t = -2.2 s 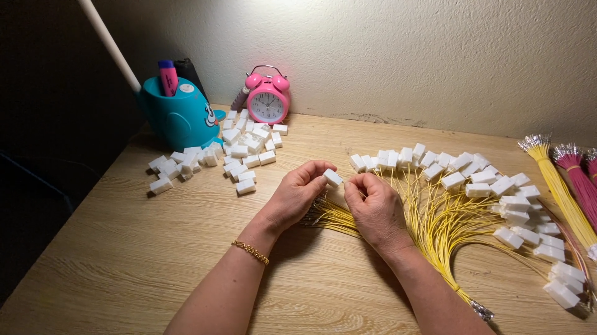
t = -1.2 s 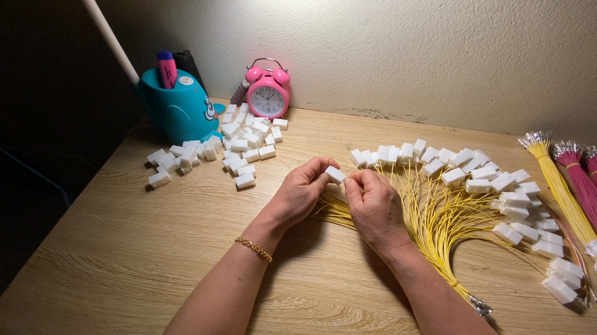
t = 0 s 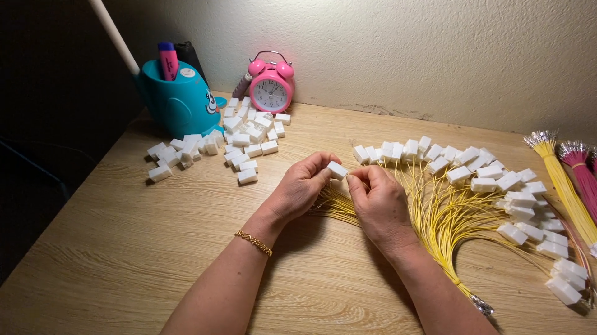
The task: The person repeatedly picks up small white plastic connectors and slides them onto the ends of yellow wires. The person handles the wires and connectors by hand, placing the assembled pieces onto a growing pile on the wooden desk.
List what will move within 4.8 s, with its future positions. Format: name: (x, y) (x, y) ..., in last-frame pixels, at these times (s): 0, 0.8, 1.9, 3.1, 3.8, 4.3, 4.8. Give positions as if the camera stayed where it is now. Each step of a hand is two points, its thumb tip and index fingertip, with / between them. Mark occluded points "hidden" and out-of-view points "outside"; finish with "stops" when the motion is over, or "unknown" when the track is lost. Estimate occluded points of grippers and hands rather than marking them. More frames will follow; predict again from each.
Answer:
white plastic connector: (270, 147) (270, 147) (270, 147) (270, 147) (270, 147) (293, 152) (317, 157)
left hand: (332, 171)/(341, 164) (333, 171)/(344, 157) (314, 175)/(337, 151) (326, 168)/(330, 160) (315, 163)/(315, 153) (279, 153)/(282, 155) (326, 159)/(319, 152)
right hand: (351, 177)/(352, 177) (356, 174)/(358, 175) (339, 188)/(339, 188) (349, 186)/(352, 195) (348, 185)/(350, 185) (345, 184)/(349, 185) (353, 182)/(355, 183)

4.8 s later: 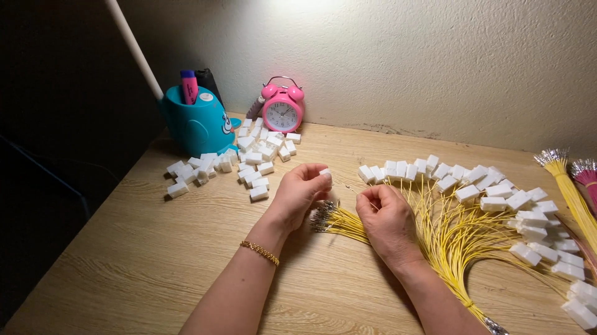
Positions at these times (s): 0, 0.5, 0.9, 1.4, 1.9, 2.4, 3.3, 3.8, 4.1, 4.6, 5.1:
white plastic connector: (326, 174) (332, 178) (338, 181) (339, 181) (343, 184) (346, 188) (351, 187) hidden hidden hidden hidden
left hand: (334, 176)/(328, 169) (327, 172)/(329, 167) (336, 177)/(337, 169) (335, 176)/(336, 168) (341, 183)/(346, 171) (341, 187)/(346, 177) (347, 186)/(348, 174) (337, 187)/(343, 184) (331, 188)/(344, 184) (332, 197)/(340, 201) (328, 198)/(334, 199)
right hand: (360, 199)/(363, 200) (360, 197)/(363, 201) (360, 198)/(362, 201) (362, 198)/(365, 200) (362, 197)/(364, 197) (360, 197)/(363, 199) (364, 190)/(366, 192) (355, 200)/(357, 198) (344, 208)/(350, 211) (354, 212)/(359, 216) (360, 204)/(365, 214)

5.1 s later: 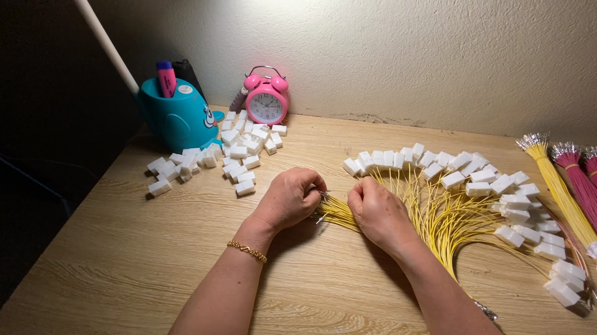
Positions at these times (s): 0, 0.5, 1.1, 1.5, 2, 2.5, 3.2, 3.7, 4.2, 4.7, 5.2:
white plastic connector: hidden hidden hidden hidden hidden hidden (313, 153) (310, 152) (324, 157) (329, 168) (332, 172)
yellow wire with metal tip: (340, 195) (339, 189) (344, 186) (341, 187) (343, 186) (343, 183) (344, 179) (346, 179) stops
left hand: (315, 191)/(321, 191) (328, 197)/(329, 185) (326, 205)/(309, 202) (332, 187)/(326, 171) (334, 185)/(329, 174) (263, 190)/(257, 175) (312, 158)/(307, 146) (308, 156)/(310, 138) (325, 153)/(328, 136) (326, 168)/(330, 154) (330, 173)/(334, 160)
right hand: (347, 196)/(353, 205) (347, 192)/(349, 193) (351, 190)/(351, 195) (347, 192)/(349, 199) (349, 190)/(349, 190) (349, 190)/(349, 190) (353, 184)/(351, 187) (353, 184)/(352, 186) (355, 182)/(355, 186) (361, 182)/(361, 183) (358, 183)/(360, 184)

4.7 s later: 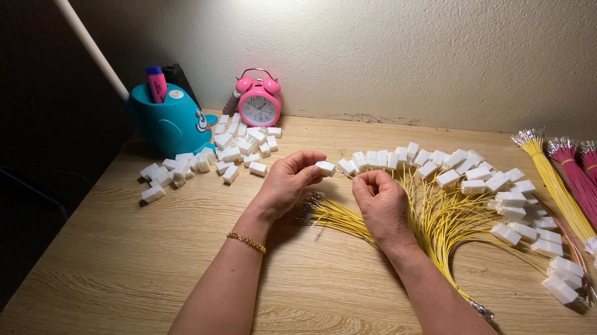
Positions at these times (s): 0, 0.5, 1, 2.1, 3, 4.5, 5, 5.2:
white plastic connector: (325, 168) (327, 173) (334, 178) (338, 180) hidden hidden hidden hidden
left hand: (321, 168)/(325, 155) (326, 173)/(329, 161) (330, 178)/(334, 165) (334, 181)/(340, 171) (271, 168)/(262, 164) (317, 170)/(318, 152) (325, 177)/(318, 156) (326, 179)/(326, 156)
right hand: (356, 182)/(357, 183) (353, 183)/(355, 184) (347, 185)/(351, 187) (351, 185)/(352, 186) (338, 200)/(344, 200) (353, 181)/(346, 188) (352, 183)/(350, 184) (359, 179)/(357, 183)

